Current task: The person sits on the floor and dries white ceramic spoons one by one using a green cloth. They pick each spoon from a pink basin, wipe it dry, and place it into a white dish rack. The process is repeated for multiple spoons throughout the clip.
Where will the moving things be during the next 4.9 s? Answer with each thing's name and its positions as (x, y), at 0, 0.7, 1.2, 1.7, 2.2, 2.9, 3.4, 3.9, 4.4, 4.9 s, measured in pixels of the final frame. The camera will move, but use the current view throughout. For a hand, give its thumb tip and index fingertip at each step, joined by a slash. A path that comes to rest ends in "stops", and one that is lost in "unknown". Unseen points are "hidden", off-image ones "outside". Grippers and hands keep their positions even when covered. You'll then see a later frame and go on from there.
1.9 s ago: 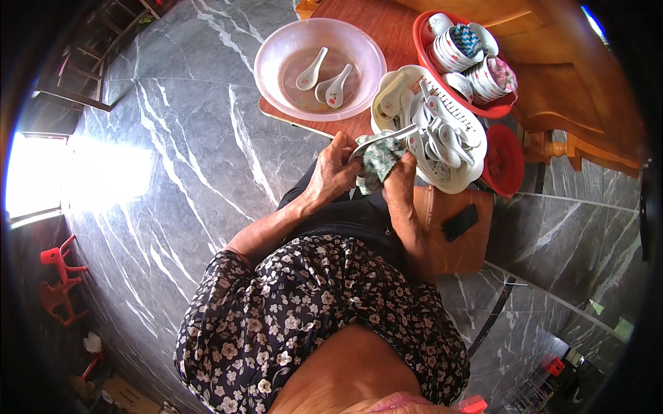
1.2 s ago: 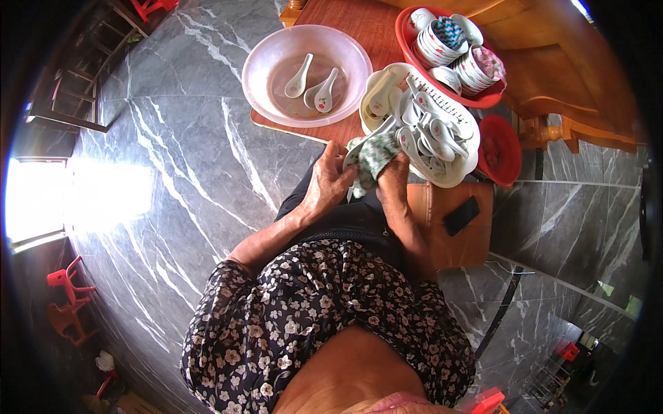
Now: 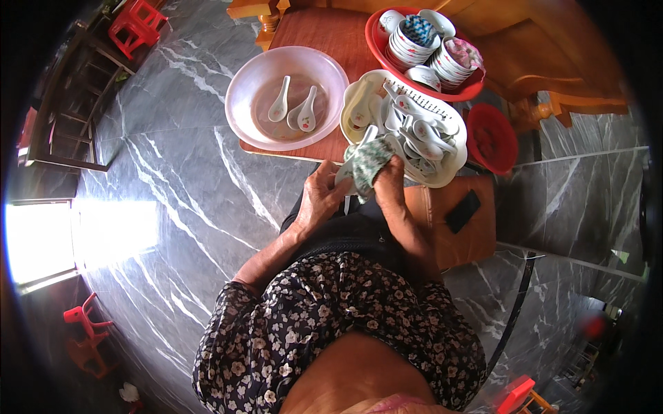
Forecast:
white ceramic spoon: (354, 155) (349, 140) (358, 177) (340, 141) (315, 171) (324, 164) (351, 144) (357, 133) (355, 152) (353, 157)
green and white cloth: (371, 164) (357, 173) (387, 167) (356, 176) (352, 176) (357, 174) (369, 158) (362, 162) (388, 151) (378, 155)
left hand: (349, 181)/(345, 178) (335, 168)/(330, 165) (351, 188)/(349, 183) (337, 172)/(334, 169) (318, 169)/(314, 170) (314, 170)/(316, 172) (346, 179)/(345, 179) (341, 170)/(340, 164) (337, 176)/(339, 169) (330, 170)/(328, 165)
right hand: (364, 154)/(364, 150) (357, 160)/(352, 157) (381, 161)/(380, 156) (353, 168)/(351, 162) (352, 177)/(347, 165) (354, 164)/(351, 157) (362, 152)/(361, 147) (358, 151)/(357, 150) (379, 147)/(382, 135) (371, 152)/(374, 141)

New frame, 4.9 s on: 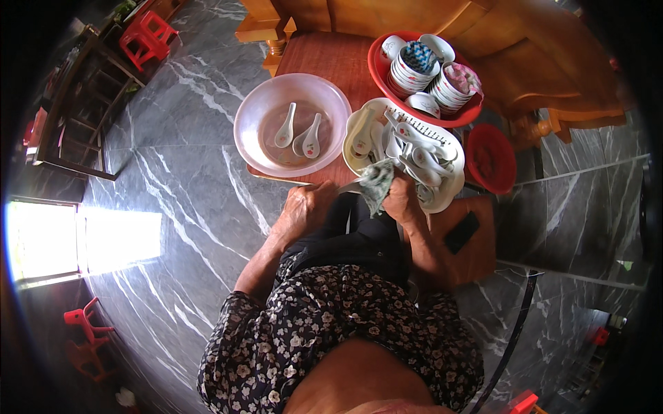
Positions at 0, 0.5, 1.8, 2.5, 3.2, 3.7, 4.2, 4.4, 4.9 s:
white ceramic spoon: (353, 186) hidden hidden (330, 180) (339, 183) (324, 179) hidden hidden hidden
green and white cloth: (377, 184) (370, 180) (345, 203) (357, 217) (351, 213) (351, 214) (354, 207) (360, 201) (352, 206)
left hand: (331, 198)/(330, 193) (358, 205)/(359, 207) (329, 174)/(327, 175) (317, 155)/(320, 158) (334, 168)/(332, 170) (309, 154)/(313, 157) (344, 173)/(336, 176) (346, 173)/(339, 177) (339, 173)/(334, 179)
right hand: (370, 181)/(373, 171) (362, 177)/(361, 172) (337, 197)/(335, 191) (356, 212)/(351, 199) (349, 203)/(343, 197) (350, 209)/(343, 202) (347, 195)/(344, 191) (351, 189)/(348, 183) (349, 193)/(341, 187)

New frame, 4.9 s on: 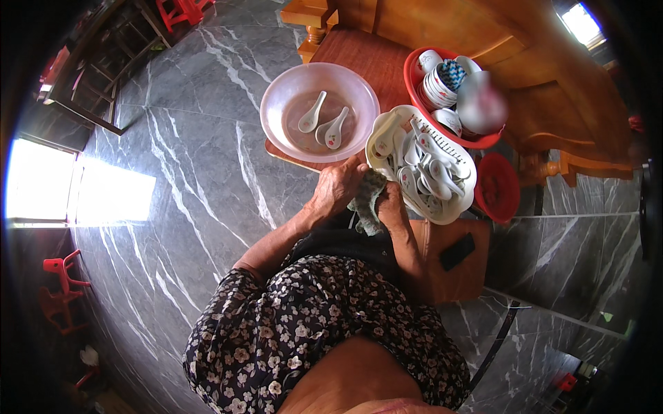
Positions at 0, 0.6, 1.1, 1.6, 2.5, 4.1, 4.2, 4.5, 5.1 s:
white ceramic spoon: hidden (353, 178) hidden hidden (357, 181) (353, 170) (356, 169) (367, 176) (387, 166)
green and white cloth: (368, 202) (369, 217) (373, 205) (371, 209) (384, 208) (383, 199) (385, 198) (392, 181) (378, 192)
left hand: (363, 167)/(355, 172) (348, 145)/(345, 149) (372, 175)/(364, 177) (369, 176)/(362, 181) (342, 170)/(341, 165) (335, 161)/(335, 159) (338, 162)/(337, 159) (358, 181)/(358, 175) (363, 181)/(362, 177)
right hand: (367, 188)/(361, 181) (367, 209)/(360, 200) (371, 190)/(366, 187) (369, 188)/(363, 183) (384, 199)/(381, 195) (382, 191)/(379, 187) (386, 189)/(383, 184) (394, 173)/(391, 166) (377, 180)/(375, 173)

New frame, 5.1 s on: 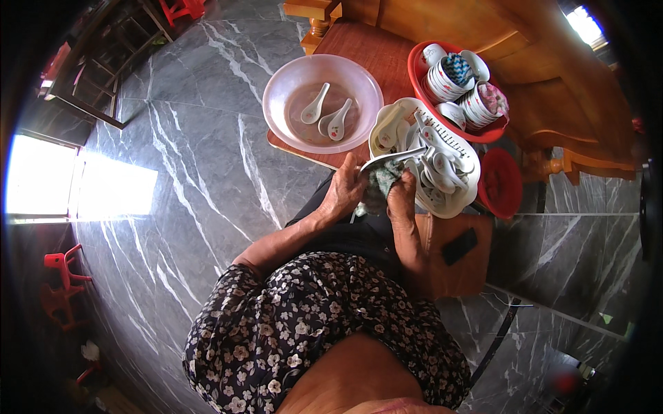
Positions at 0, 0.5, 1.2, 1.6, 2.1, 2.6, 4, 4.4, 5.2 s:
white ceramic spoon: (391, 157) (381, 174) (390, 152) (391, 155) (377, 183) (390, 163) (386, 184) (390, 170) (380, 180)
green and white cloth: (381, 183) (407, 174) (383, 184) (381, 187) (405, 174) (387, 185) (415, 176) (399, 184) (404, 186)
left hand: (366, 172)/(365, 168) (370, 187)/(365, 181) (377, 181)/(369, 175) (368, 175)/(365, 174) (363, 188)/(361, 187) (365, 183)/(363, 185) (370, 179)/(382, 192) (379, 191)/(374, 177) (369, 203)/(365, 180)
right hand: (379, 171)/(378, 164) (413, 164)/(413, 156) (386, 172)/(382, 167) (384, 173)/(380, 168) (409, 168)/(410, 158) (392, 172)/(388, 169) (422, 167)/(421, 160) (403, 170)/(400, 162) (414, 168)/(412, 162)

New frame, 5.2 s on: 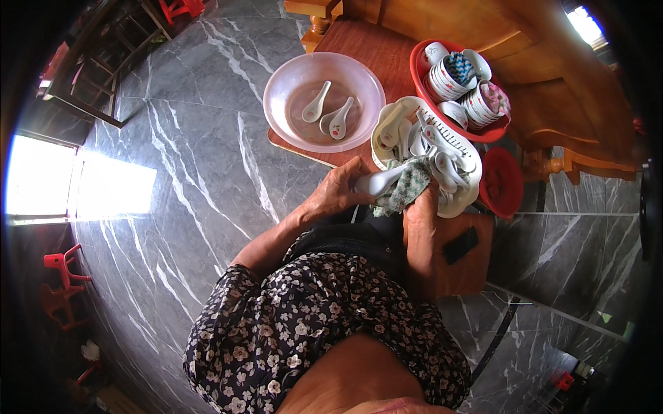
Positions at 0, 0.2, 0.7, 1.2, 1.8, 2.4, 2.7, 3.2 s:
white ceramic spoon: (383, 180) (382, 182) (379, 177) (385, 175) (384, 180) (393, 164) (393, 167) (393, 185)
green and white cloth: (407, 186) (408, 186) (396, 187) (393, 197) (409, 183) (389, 190) (390, 193) (413, 178)
left hand: (373, 203)/(369, 180) (372, 201)/(370, 179) (374, 195)/(371, 172) (378, 195)/(377, 173) (375, 199)/(375, 184) (369, 187)/(378, 179) (370, 199)/(379, 192) (370, 205)/(376, 198)
right hand: (417, 168)/(416, 162) (421, 167)/(418, 163) (403, 169)/(399, 164) (404, 173)/(401, 168) (421, 166)/(416, 162) (397, 175)/(393, 170) (397, 176)/(392, 169) (423, 167)/(421, 160)

